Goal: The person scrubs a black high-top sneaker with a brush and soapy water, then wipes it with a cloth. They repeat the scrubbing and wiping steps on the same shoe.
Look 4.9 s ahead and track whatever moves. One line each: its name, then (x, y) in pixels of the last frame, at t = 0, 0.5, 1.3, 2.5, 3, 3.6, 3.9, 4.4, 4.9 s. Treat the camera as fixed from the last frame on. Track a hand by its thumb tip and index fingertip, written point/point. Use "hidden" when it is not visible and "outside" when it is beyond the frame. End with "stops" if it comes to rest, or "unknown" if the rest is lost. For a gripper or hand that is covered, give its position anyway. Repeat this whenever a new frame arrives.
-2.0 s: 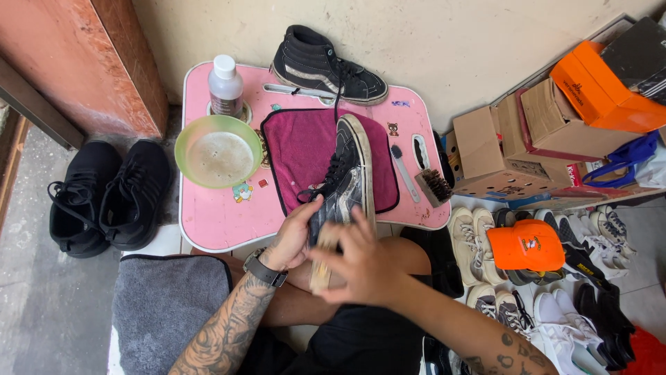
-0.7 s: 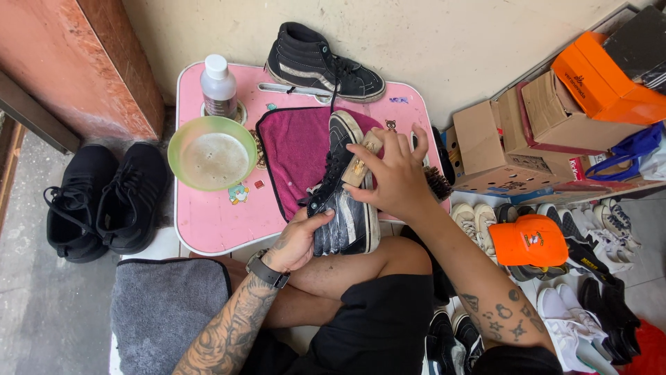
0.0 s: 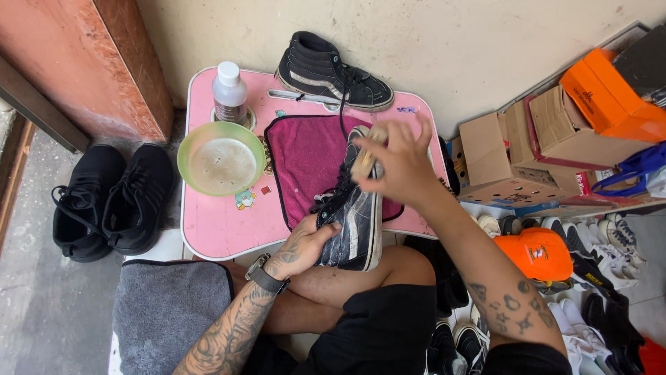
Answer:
black high-top sneaker: (351, 208) (350, 202) (349, 206) (354, 207) (359, 207) (356, 188) (354, 187) (353, 192) (359, 202)
wooden scrub brush with black bristles: (367, 154) (394, 117) (359, 179) (377, 152) (370, 157) (353, 221) (362, 212) (355, 243) (409, 197)
left hand: (336, 227)/(339, 234) (339, 221)/(340, 230) (334, 218)/(335, 219) (340, 230)/(354, 218) (340, 229)/(353, 222) (338, 226)/(349, 220) (338, 226)/(347, 225) (338, 224)/(344, 232) (351, 243)/(362, 228)
right hand: (360, 180)/(358, 144) (376, 145)/(383, 102) (349, 207)/(345, 168) (368, 179)/(369, 141) (360, 184)/(359, 145) (345, 254)/(336, 214) (349, 240)/(346, 198) (349, 276)/(336, 235) (392, 222)/(400, 176)

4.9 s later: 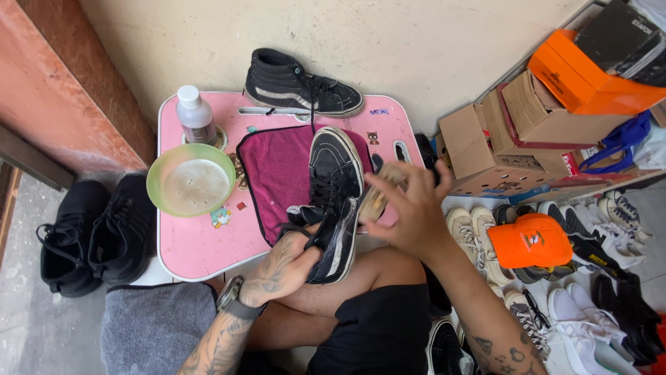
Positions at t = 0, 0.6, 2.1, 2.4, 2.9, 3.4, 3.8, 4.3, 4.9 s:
black high-top sneaker: (333, 205) (321, 208) (332, 215) (317, 212) (315, 241) (310, 241) (314, 274) (312, 283) (320, 285)
wooden scrub brush with black bristles: (380, 195) (340, 225) (318, 266) (315, 279) (351, 175) (323, 152) (236, 143) (192, 172) (179, 152)
left hand: (327, 246)/(339, 230) (319, 214)/(283, 228) (313, 203)/(303, 220) (318, 204)/(316, 224) (298, 254)/(298, 270) (263, 239)/(303, 233) (263, 269)/(313, 263) (272, 275)/(313, 262) (279, 278)/(323, 263)
right hand: (367, 222)/(367, 175) (327, 250)/(339, 209) (302, 291)/(320, 244) (302, 306)/(311, 258) (342, 186)/(354, 154) (339, 155)/(320, 133) (250, 117)/(231, 147) (187, 181)/(201, 168) (182, 152)/(186, 142)

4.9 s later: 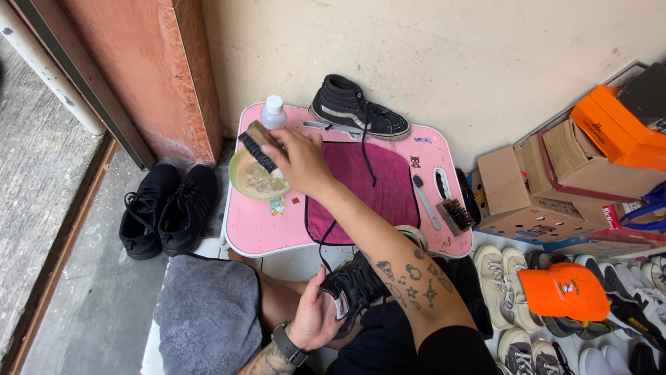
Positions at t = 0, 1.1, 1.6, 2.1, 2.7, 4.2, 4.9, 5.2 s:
black high-top sneaker: (359, 281) (369, 221) (365, 219) (370, 221) (372, 215) (371, 217) (369, 222) (366, 224)
wooden scrub brush with black bristles: (261, 146) (408, 179) (372, 195) (405, 191) (387, 235) (400, 211) (382, 205) (383, 197)
left hand: (324, 268)/(363, 263) (343, 204)/(368, 206) (342, 187)/(373, 195) (347, 191)/(373, 202) (356, 179)/(377, 198) (351, 181)/(374, 199) (349, 179)/(381, 198) (344, 181)/(379, 200)
right hand: (265, 145)/(267, 139) (390, 198)/(403, 170) (360, 221)/(363, 190) (399, 214)/(398, 184) (377, 259)/(377, 230) (384, 230)/(397, 205) (383, 188)/(385, 189) (372, 223)/(377, 187)

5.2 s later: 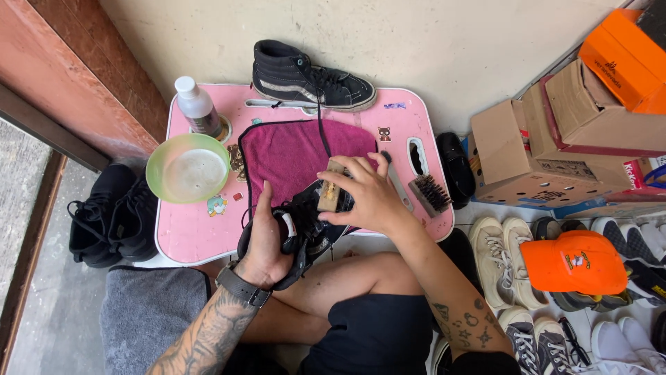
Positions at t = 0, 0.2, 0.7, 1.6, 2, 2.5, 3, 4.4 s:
black high-top sneaker: (305, 224) (312, 220) (295, 231) (296, 237) (296, 234) (308, 215) stops
wooden scrub brush with black bristles: (332, 187) (358, 159) (315, 222) (307, 203) (321, 209) (277, 282) (323, 226) (311, 238)
left hand: (270, 177)/(324, 192) (268, 181)/(324, 197) (300, 189)/(313, 212) (273, 194)/(313, 209) (269, 193)/(316, 216) (264, 205)/(288, 221) (270, 210)/(301, 213) (268, 207)/(307, 213)
right hand: (321, 218)/(323, 177) (343, 181)/(348, 150) (290, 248)/(303, 210) (286, 215)/(304, 185) (299, 228)/(311, 192) (263, 332)/(253, 273) (301, 248)/(312, 209) (289, 267)/(302, 212)

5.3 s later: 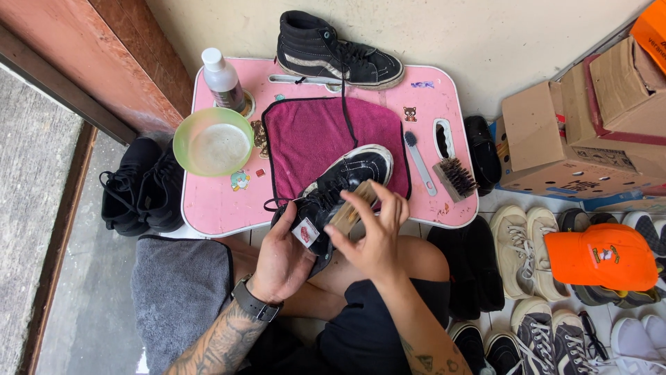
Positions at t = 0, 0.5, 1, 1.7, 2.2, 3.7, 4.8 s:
black high-top sneaker: (331, 198) (328, 195) (329, 200) (327, 200) (327, 198) (333, 204) (256, 218)
wooden scrub brush with black bristles: (351, 210) (337, 198) (322, 204) (342, 199) (356, 197) (400, 134) (376, 158)
grey and yellow microfiber cloth: (181, 296) (181, 296) (181, 296) (181, 296) (181, 296) (181, 296) (165, 321)
left hand: (289, 197)/(327, 200) (273, 184)/(315, 209) (275, 182)/(326, 190) (263, 189)/(329, 189) (295, 170)/(336, 181) (278, 156)/(334, 175) (159, 219)/(234, 206)
right hand: (329, 230)/(344, 196) (346, 223)/(338, 183) (303, 236)/(309, 195) (322, 222)/(332, 185) (337, 224)/(345, 184) (386, 142)/(405, 122) (260, 301)/(240, 301)

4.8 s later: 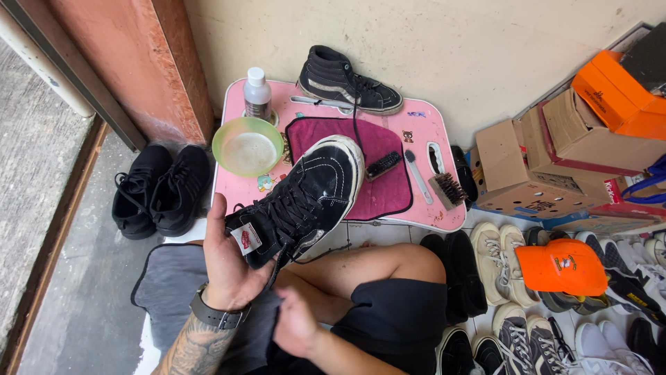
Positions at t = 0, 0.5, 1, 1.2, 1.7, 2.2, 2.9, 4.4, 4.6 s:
black high-top sneaker: (302, 200) (332, 202) (346, 228) (334, 227) (312, 257) (342, 198) (339, 210) (353, 234) (355, 235)
grey and yellow microfiber cloth: (198, 302) (414, 222) (419, 191) (415, 193) (390, 229) (433, 255) (403, 226) (413, 272) (413, 277)
left hand: (222, 195)/(282, 189) (267, 196)/(320, 202) (305, 227)/(338, 209) (302, 230)/(329, 212) (286, 222)/(319, 247) (243, 205)/(322, 188) (295, 252)/(325, 226) (277, 260)/(347, 235) (283, 261)/(351, 233)
right hand: (275, 295)/(257, 294) (404, 255)/(403, 240) (428, 175)/(426, 154) (393, 191)/(388, 179) (343, 253)/(319, 232) (415, 248)/(418, 238) (382, 228)/(385, 202) (394, 246)/(387, 223) (379, 248)/(382, 220)

